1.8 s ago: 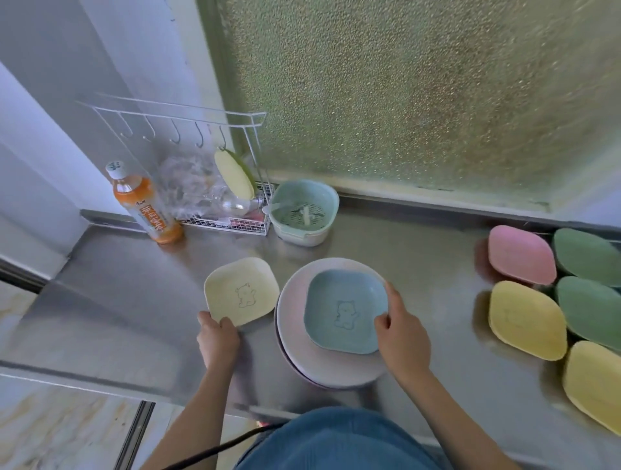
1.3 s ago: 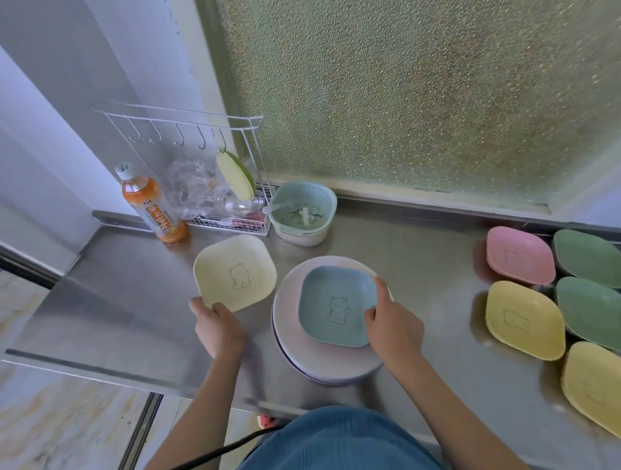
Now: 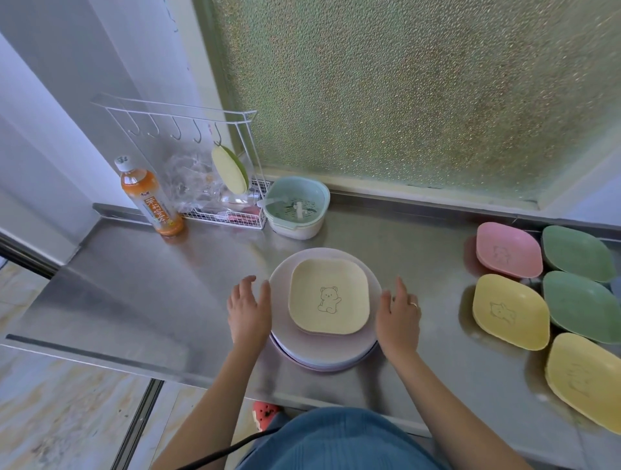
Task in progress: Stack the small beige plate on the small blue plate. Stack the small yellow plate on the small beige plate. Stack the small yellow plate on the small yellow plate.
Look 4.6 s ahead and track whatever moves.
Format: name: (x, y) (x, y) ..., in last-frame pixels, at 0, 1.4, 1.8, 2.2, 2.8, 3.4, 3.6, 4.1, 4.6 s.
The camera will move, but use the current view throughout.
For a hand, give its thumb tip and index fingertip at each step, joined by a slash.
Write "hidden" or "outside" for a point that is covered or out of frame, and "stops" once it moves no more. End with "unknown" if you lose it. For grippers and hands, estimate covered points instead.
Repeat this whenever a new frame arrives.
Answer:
small yellow square plate: (510, 311) (526, 306) (543, 305) (498, 288) (474, 305) (513, 312) (513, 312) (513, 312) hidden
small yellow square plate: (587, 381) (587, 381) (587, 381) (587, 381) (587, 381) (587, 381) (582, 379) (535, 295) (488, 302)
left hand: (264, 283)/(258, 278) (375, 283)/(367, 272) (377, 283)/(366, 270) (374, 286)/(366, 271) (396, 279)/(385, 261) (379, 292)/(372, 287) (379, 291)/(374, 286) (398, 289)/(395, 286) (437, 287)/(432, 282)
right hand: (388, 292)/(397, 278) (502, 331)/(491, 325) (521, 319)/(524, 324) (498, 324)/(493, 322) (467, 314)/(476, 282) (541, 384)/(550, 380) (561, 388)/(547, 376) (550, 338)/(543, 325) (530, 354)/(519, 344)

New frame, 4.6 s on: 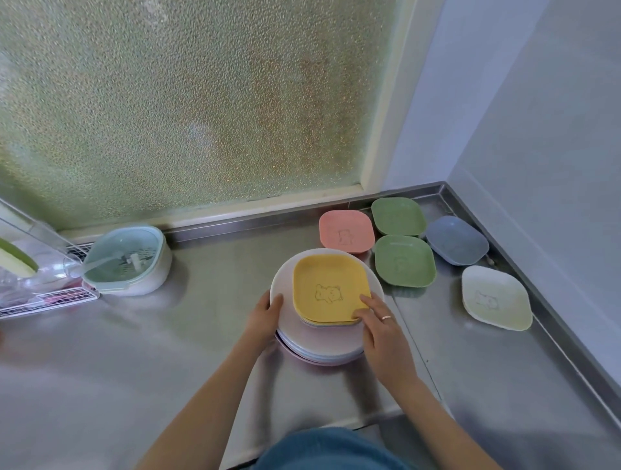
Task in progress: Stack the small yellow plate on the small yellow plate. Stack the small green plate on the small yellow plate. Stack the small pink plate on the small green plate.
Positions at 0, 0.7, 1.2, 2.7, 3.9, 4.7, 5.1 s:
small green square plate: (405, 261) (406, 262) (392, 242) (338, 293) hidden hidden hidden
small pink square plate: (346, 232) (346, 232) (346, 232) (345, 228) (338, 281) (335, 283) (340, 286)
left hand: (280, 294)/(281, 288) (284, 294)/(289, 291) (284, 294)/(290, 294) (287, 297)/(287, 293) (300, 261)/(298, 252) (293, 267)/(287, 256) (287, 278)/(294, 274)
right hand: (365, 323)/(355, 319) (409, 293)/(399, 288) (400, 276)/(390, 264) (356, 253)/(348, 252) (337, 316)/(346, 318) (368, 289)/(385, 277) (386, 289)/(390, 279)

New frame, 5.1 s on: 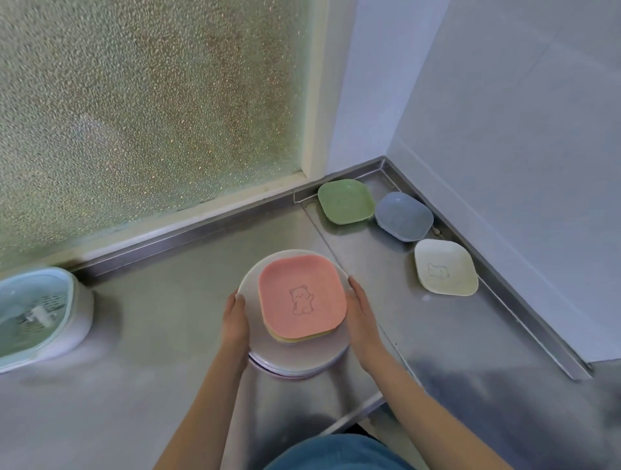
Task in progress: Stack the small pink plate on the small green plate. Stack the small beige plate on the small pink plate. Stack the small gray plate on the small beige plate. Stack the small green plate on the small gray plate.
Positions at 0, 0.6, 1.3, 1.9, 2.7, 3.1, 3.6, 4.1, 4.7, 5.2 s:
small pink square plate: (302, 296) (366, 263) (366, 263) hidden hidden hidden hidden hidden hidden hidden
small beige square plate: (445, 267) (448, 266) (433, 244) (366, 260) (362, 274) (362, 274) (362, 274) hidden hidden hidden
small blue-gray square plate: (404, 216) (404, 216) (404, 216) (404, 216) (405, 222) (394, 202) (365, 248) (367, 261) stops
stack of large round plates: (296, 312) (357, 283) stops
left hand: (241, 297)/(249, 288) (309, 267)/(307, 259) (307, 268)/(305, 262) (331, 242)/(321, 234) (320, 261)/(323, 252) (320, 264)/(322, 254) (316, 256)/(318, 249) (318, 258)/(316, 251) (305, 254)/(312, 246) (307, 254)/(314, 246)
right hand: (349, 289)/(350, 275) (418, 274)/(425, 264) (443, 274)/(437, 269) (411, 281)/(400, 284) (402, 248)/(398, 242) (410, 228)/(403, 229) (398, 276)/(391, 277) (415, 251)/(399, 255) (388, 220)/(370, 211) (373, 211)/(371, 214)

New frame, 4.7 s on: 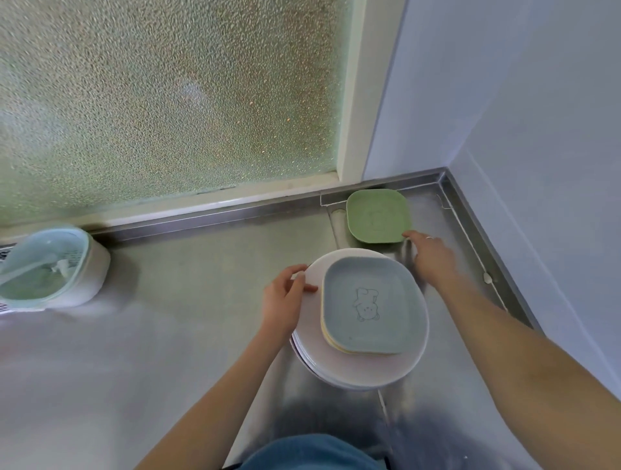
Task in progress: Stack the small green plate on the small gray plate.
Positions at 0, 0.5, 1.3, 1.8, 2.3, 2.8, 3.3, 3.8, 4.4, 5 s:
small green square plate: (378, 215) (384, 223) (370, 310) (365, 306) (365, 305) (367, 299) (363, 299) (270, 287) (163, 255) (149, 256)
stack of large round plates: (359, 319) (359, 319) (359, 319) (359, 319) (359, 319) (358, 318) (354, 317) (267, 307) (164, 276) (145, 278)
left hand: (299, 274)/(310, 267) (301, 275)/(312, 267) (312, 295)/(325, 289) (326, 284)/(338, 265) (324, 284)/(330, 254) (307, 312)/(288, 286) (304, 318)/(296, 297) (214, 314)/(206, 299) (107, 286)/(108, 277) (93, 303)/(82, 289)
right hand: (423, 251)/(405, 234) (401, 238)/(400, 240) (327, 333)/(338, 338) (398, 313)/(415, 277) (400, 316)/(416, 278) (425, 333)/(412, 319) (419, 330)/(407, 315) (326, 304)/(318, 292) (219, 268)/(217, 257) (201, 272)/(211, 256)

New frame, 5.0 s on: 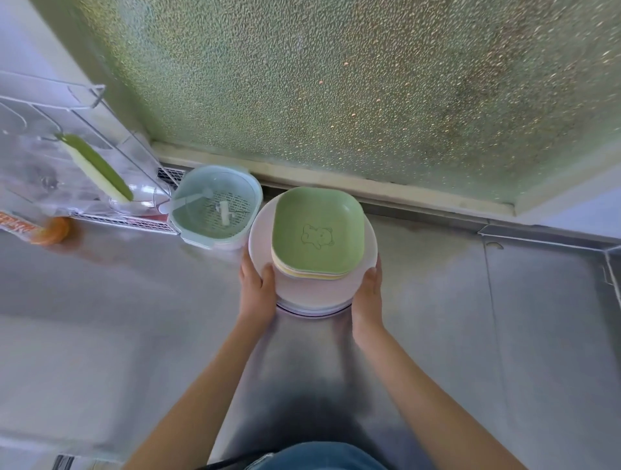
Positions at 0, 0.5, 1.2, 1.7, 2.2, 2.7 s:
left hand: (271, 265)/(251, 242) (275, 183)/(285, 171) (285, 213)/(305, 194) (286, 226)/(301, 202) (285, 201)/(297, 190) (255, 260)/(255, 229)
right hand: (370, 267)/(375, 252) (328, 278)/(359, 260) (372, 223)/(363, 211) (364, 231)/(363, 215) (366, 214)/(358, 196) (372, 266)/(375, 250)

